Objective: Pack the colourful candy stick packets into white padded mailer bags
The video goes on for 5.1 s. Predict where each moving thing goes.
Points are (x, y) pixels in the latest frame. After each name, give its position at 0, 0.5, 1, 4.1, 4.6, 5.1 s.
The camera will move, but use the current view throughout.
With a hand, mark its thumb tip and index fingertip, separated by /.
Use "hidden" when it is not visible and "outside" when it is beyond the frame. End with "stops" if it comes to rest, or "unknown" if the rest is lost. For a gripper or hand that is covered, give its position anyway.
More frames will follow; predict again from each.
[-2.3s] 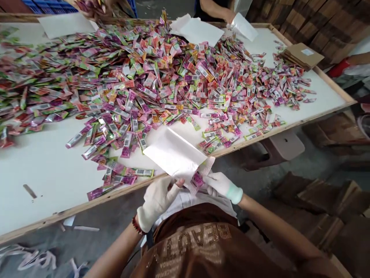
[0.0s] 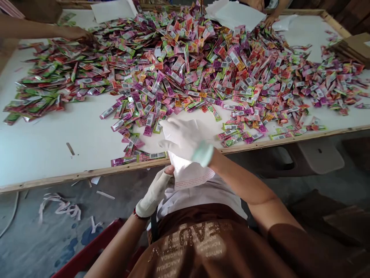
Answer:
white padded mailer bag: (188, 157) (186, 148) (88, 55) stops
left hand: (173, 170)/(178, 179) (173, 175)/(175, 179) (159, 173)/(157, 167) unknown
right hand: (165, 143)/(165, 132) (175, 187)/(173, 183) (239, 159)/(232, 148) (213, 30)/(214, 23) (188, 92)/(187, 87) (188, 132)/(187, 119)

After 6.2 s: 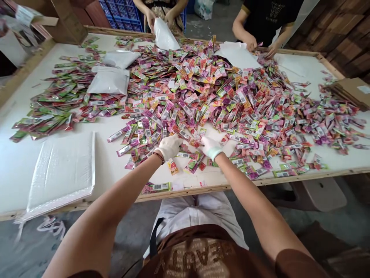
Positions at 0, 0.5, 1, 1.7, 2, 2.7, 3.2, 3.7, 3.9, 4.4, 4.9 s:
bunch of colourful candy stick packets: hidden (161, 149) (155, 143) (171, 156) (174, 156) (175, 141) (177, 137) (201, 153) (200, 164) (195, 128) (194, 144)
bunch of colourful candy stick packets: hidden (189, 146) (202, 140) (192, 146) (207, 144) (197, 154) (218, 139) (218, 151) (216, 157) (226, 134) (221, 142)
left hand: (179, 147)/(180, 146) (166, 154)/(161, 149) (163, 148)/(161, 146) (171, 165)/(174, 163) (171, 164)/(178, 159) (178, 145)/(176, 141) (182, 145)/(180, 143) (199, 158)/(198, 155) (194, 161)/(198, 160) (196, 137)/(195, 134) (194, 149)/(192, 148)

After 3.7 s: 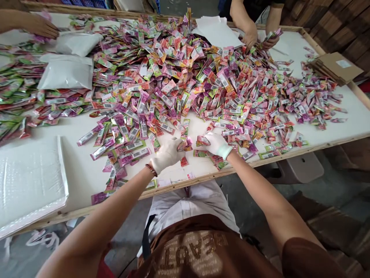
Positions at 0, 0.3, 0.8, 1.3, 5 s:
bunch of colourful candy stick packets: (184, 145) (184, 157) (175, 120) (177, 137) hidden
bunch of colourful candy stick packets: (203, 141) (201, 148) (209, 123) (206, 132) (184, 148)
left hand: (182, 151)/(182, 148) (178, 155)/(182, 153) (177, 129)/(176, 125) (176, 143)/(175, 141) (160, 167)/(167, 161)
right hand: (203, 144)/(204, 141) (206, 152)/(203, 145) (205, 132)/(205, 129) (203, 137)/(206, 134) (182, 154)/(181, 144)

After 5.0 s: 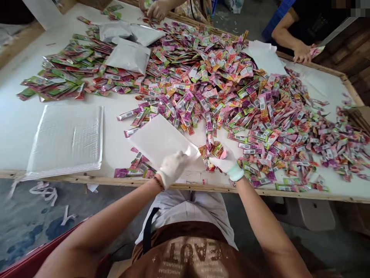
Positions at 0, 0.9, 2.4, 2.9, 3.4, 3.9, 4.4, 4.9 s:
white padded mailer bag: (164, 144) (167, 145) (206, 146) (224, 138) (225, 162) (212, 167) (207, 176) (203, 186)
bunch of colourful candy stick packets: (213, 153) (199, 155) (222, 127) (240, 125) (232, 182) hidden hidden hidden
left hand: (182, 162)/(189, 159) (198, 156)/(199, 154) (209, 127)/(206, 137) (222, 111)/(215, 122) unknown
right hand: (209, 157)/(210, 148) (194, 164)/(194, 156) (231, 130)/(234, 134) unknown

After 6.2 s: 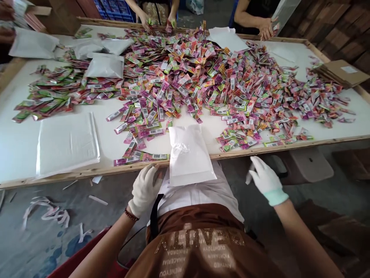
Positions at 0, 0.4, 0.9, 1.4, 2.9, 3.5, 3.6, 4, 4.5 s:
white padded mailer bag: (189, 154) (188, 144) (183, 149) (125, 49) stops
bunch of colourful candy stick packets: hidden hidden hidden hidden (184, 98) (192, 100) (194, 102) (181, 69) (177, 96)
bunch of colourful candy stick packets: hidden hidden hidden hidden (196, 109) (205, 104) (206, 103) (212, 99) (201, 112)
left hand: (164, 173)/(164, 169) (172, 163)/(173, 166) unknown
right hand: (247, 167)/(243, 158) (207, 157)/(202, 157) (196, 138)/(195, 126) (194, 97)/(194, 92) (196, 110)/(199, 110) unknown

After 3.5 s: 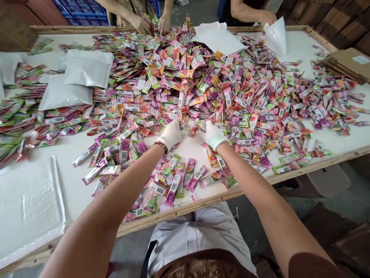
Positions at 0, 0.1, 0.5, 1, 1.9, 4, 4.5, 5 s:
bunch of colourful candy stick packets: (183, 127) (185, 129) (161, 99) (162, 129) (173, 155) (163, 188) (129, 216) (152, 215)
bunch of colourful candy stick packets: (199, 130) (200, 129) (207, 123) (196, 139) (210, 142) (171, 160) (191, 153) (180, 165)
left hand: (186, 132)/(180, 128) (188, 136)/(182, 131) (175, 107)/(174, 108) (166, 138)/(162, 138) (181, 162)/(172, 159) (163, 201)/(169, 193) (132, 202)/(134, 201) (152, 202)/(156, 202)

